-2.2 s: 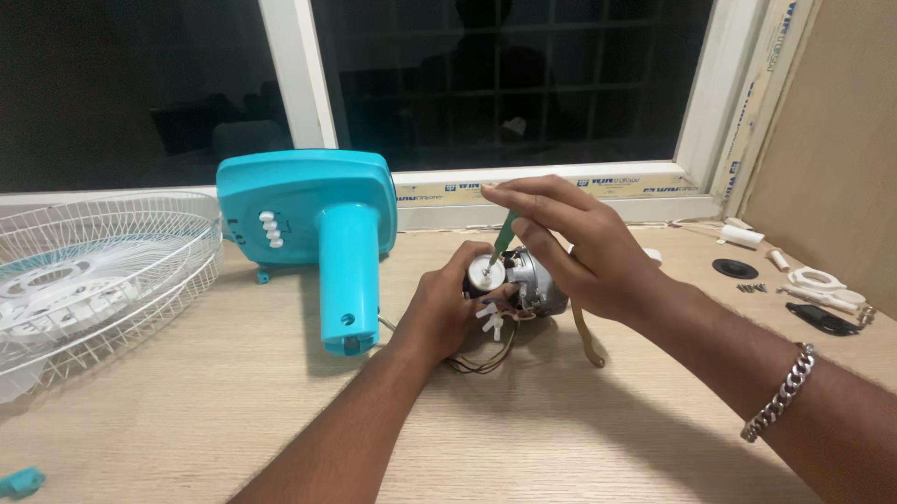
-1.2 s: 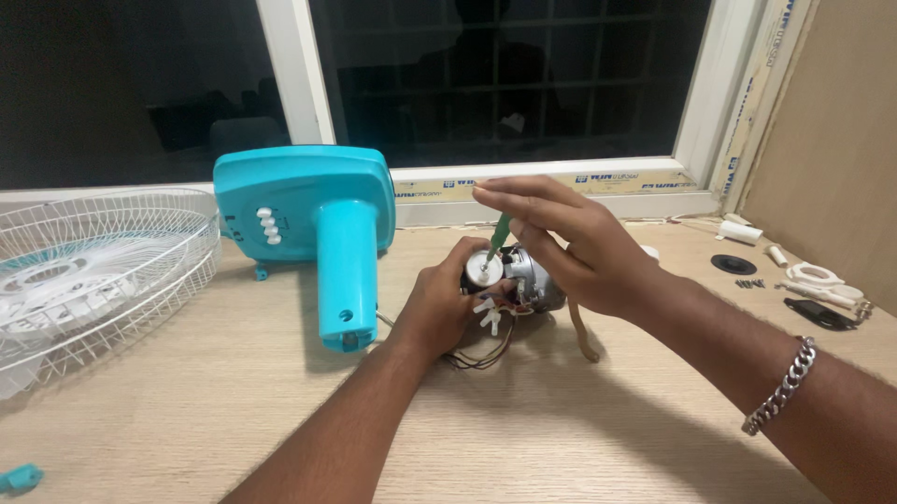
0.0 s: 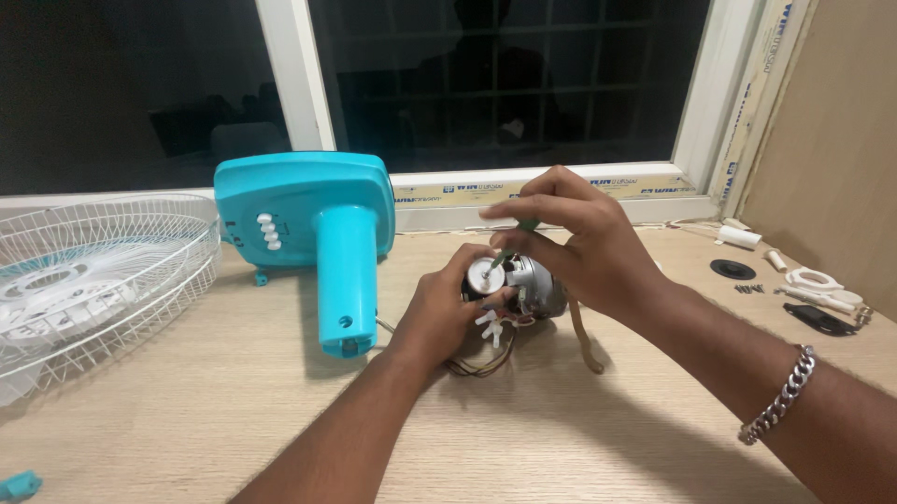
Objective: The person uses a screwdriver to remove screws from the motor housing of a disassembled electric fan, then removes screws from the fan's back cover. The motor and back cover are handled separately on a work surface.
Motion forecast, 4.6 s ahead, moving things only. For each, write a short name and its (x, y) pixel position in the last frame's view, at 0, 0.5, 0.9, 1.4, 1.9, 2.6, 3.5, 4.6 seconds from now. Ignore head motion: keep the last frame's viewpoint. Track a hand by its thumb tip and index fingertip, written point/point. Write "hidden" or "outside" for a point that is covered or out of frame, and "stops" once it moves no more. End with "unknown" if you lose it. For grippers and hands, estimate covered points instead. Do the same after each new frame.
left hand: (511, 294)/(497, 266) (508, 290)/(476, 251) (507, 289)/(480, 256) (510, 296)/(490, 257) (509, 290)/(482, 256) stops
right hand: (502, 244)/(484, 217) (500, 259)/(484, 225) (505, 240)/(484, 214) (504, 250)/(478, 211) (517, 231)/(489, 195) (505, 245)/(489, 210) (508, 246)/(488, 217) (508, 252)/(488, 216)

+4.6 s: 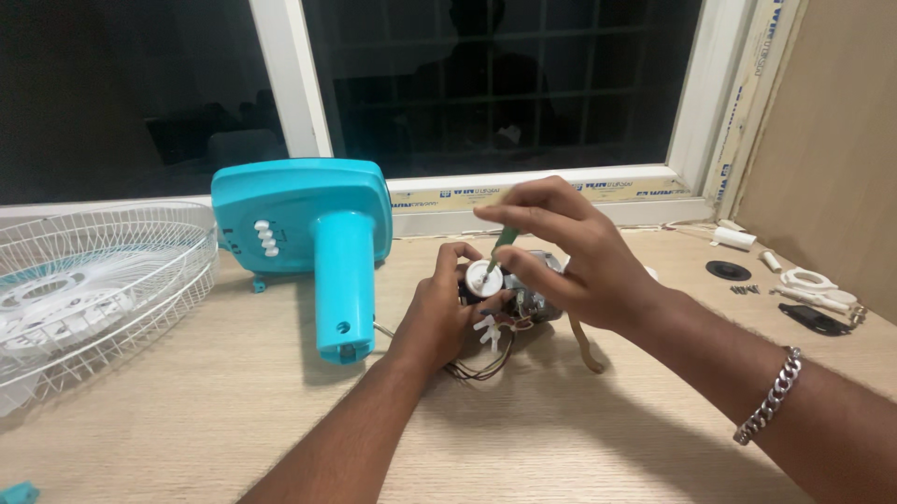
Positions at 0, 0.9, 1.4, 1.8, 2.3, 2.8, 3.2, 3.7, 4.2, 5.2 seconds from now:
green screwdriver: (503, 242) (504, 243) (501, 245) (508, 241) (502, 241) (502, 241) (499, 240) (496, 241) (498, 236) (569, 194)
right hand: (503, 256)/(483, 220) (498, 264)/(476, 223) (512, 235)/(483, 206) (499, 253)/(482, 224) (514, 243)/(488, 203) (515, 247)/(483, 208) (513, 245)/(482, 199) (512, 245)/(476, 206) (499, 245)/(480, 207) (536, 204)/(550, 225)

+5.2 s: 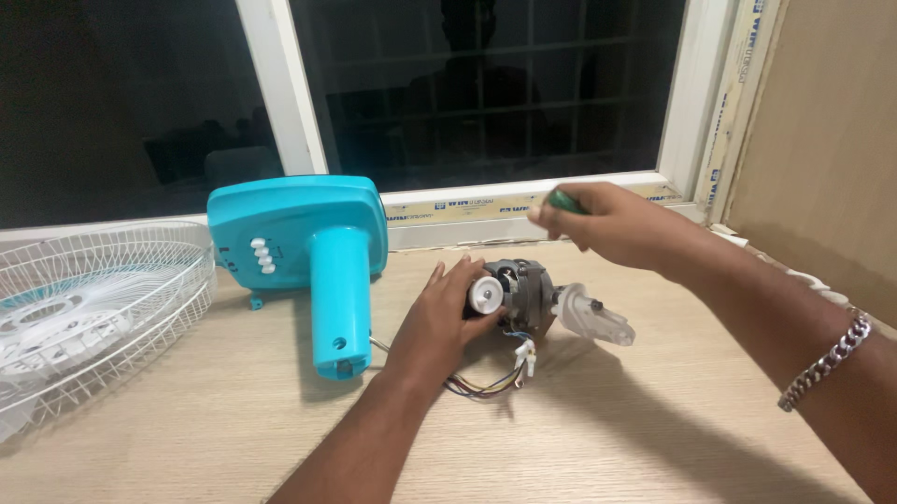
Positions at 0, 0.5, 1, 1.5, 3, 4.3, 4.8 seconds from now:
green screwdriver: (563, 204) (605, 291) (609, 297) (631, 296) (594, 301) (605, 292) (605, 292)
fan motor with white bracket and wires: (516, 294) (510, 291) (514, 296) (518, 300) (525, 310) (516, 299) (520, 297)
left hand: (501, 313)/(482, 265) (498, 308)/(479, 273) (521, 343)/(490, 273) (511, 281)/(484, 273) (513, 336)/(506, 268) (495, 328)/(507, 258) (538, 351)/(521, 266)
right hand: (532, 215)/(546, 235) (581, 328)/(596, 294) (583, 321)/(589, 302) (600, 308)/(608, 298) (578, 319)/(567, 310) (560, 300)/(561, 294) (561, 299)/(560, 294)

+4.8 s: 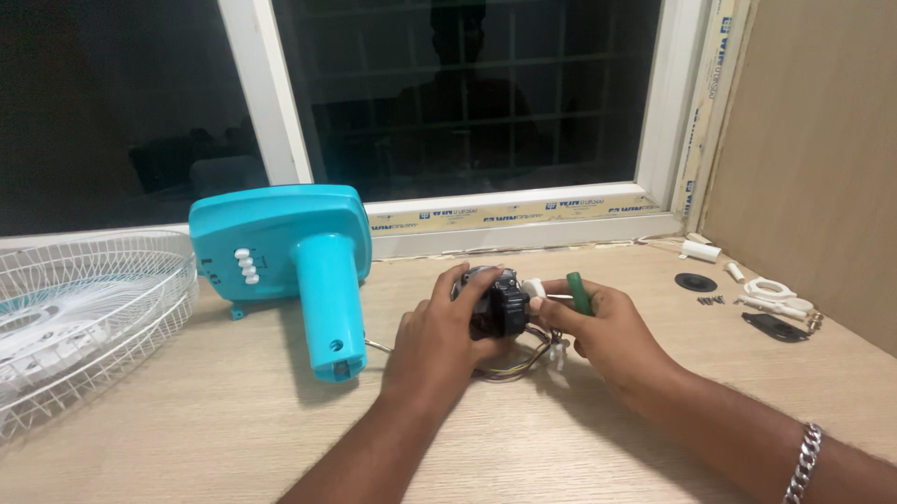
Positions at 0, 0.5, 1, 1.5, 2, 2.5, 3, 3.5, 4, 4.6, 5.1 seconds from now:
green screwdriver: (579, 297) (586, 275) (582, 276) (579, 279) (535, 261) (520, 254) (535, 280) (546, 305) (526, 324) (541, 299) (557, 271)
fan motor with white bracket and wires: (498, 304) (489, 299) (485, 298) (488, 296) (479, 297) (476, 292) (489, 251) (519, 280) (506, 282) (505, 287) (516, 288)
left hand: (516, 356)/(498, 273) (503, 343)/(493, 272) (466, 349)/(478, 280) (510, 341)/(462, 272) (500, 338)/(454, 305) (489, 318)/(469, 283) (491, 313)/(460, 189) (520, 337)/(507, 229) (514, 332)/(485, 263) (508, 327)/(488, 265) (516, 334)/(500, 266)
right hand: (537, 305)/(537, 300) (570, 279)/(553, 285) (547, 291)/(572, 284) (573, 309)/(580, 292) (503, 273)/(529, 273) (485, 285)/(510, 265) (524, 212)/(503, 238) (543, 272)/(497, 278) (541, 272)/(496, 288) (542, 275)/(528, 304) (518, 305)/(539, 292)

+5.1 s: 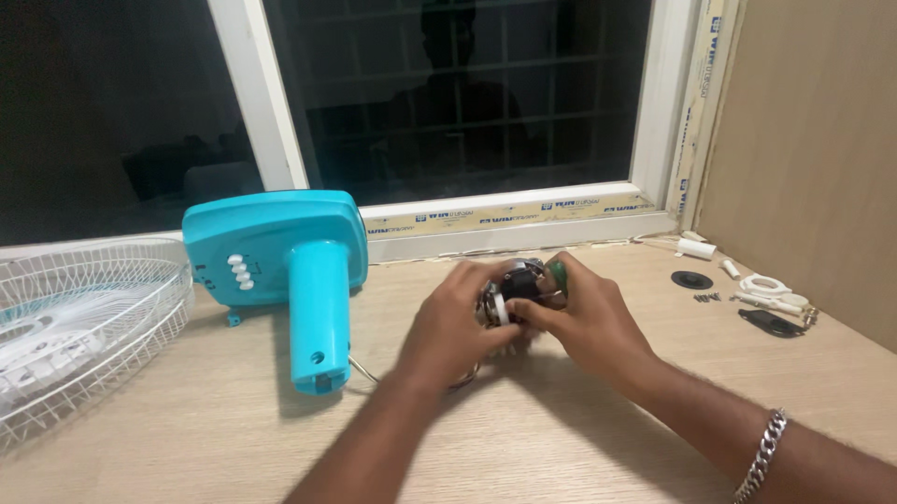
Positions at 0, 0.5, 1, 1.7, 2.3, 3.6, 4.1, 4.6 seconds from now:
green screwdriver: (558, 274) (591, 276) (594, 280) (575, 248) (544, 278) (542, 283) (536, 282) (529, 277)
fan motor with white bracket and wires: (517, 291) (530, 293) (531, 294) (506, 302) (507, 301) (499, 298) stops
left hand: (517, 337)/(501, 269) (482, 359)/(474, 299) (517, 371)/(515, 265) (524, 357)/(497, 271) (519, 361)/(491, 276) (525, 340)/(489, 267) stops
right hand: (520, 308)/(540, 295) (552, 296)/(577, 296) (542, 294)/(570, 291) (592, 232)/(562, 220) (543, 289)/(547, 269) (538, 294)/(541, 274) (527, 293)/(530, 273) (520, 287)/(523, 265)

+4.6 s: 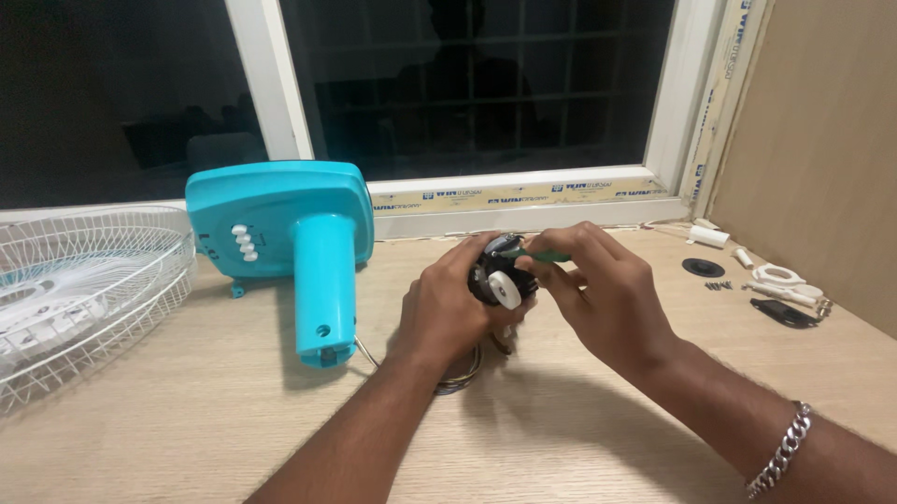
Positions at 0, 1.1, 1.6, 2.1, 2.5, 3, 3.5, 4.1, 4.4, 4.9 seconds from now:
green screwdriver: (540, 255) (549, 243) (555, 239) (568, 233) (562, 234) (544, 233) (534, 234) (546, 262) (536, 236) (557, 276)
fan motor with white bracket and wires: (502, 273) (512, 272) (514, 269) (515, 271) (514, 272) (508, 264) (506, 264) (504, 273) (508, 273) (524, 284)
left hand: (534, 317)/(494, 243) (541, 316)/(503, 244) (543, 314)/(504, 240) (546, 316)/(506, 240) (544, 315)/(505, 240) (543, 304)/(495, 232) (540, 304)/(494, 235) (533, 318)/(503, 244) (532, 320)/(501, 239) (527, 335)/(518, 251)
right hand: (530, 265)/(534, 242) (543, 250)/(553, 227) (552, 241)/(561, 226) (551, 235)/(561, 224) (539, 237)/(554, 221) (535, 247)/(536, 219) (538, 249)/(528, 219) (554, 272)/(536, 263) (547, 260)/(524, 235) (575, 288)/(602, 313)

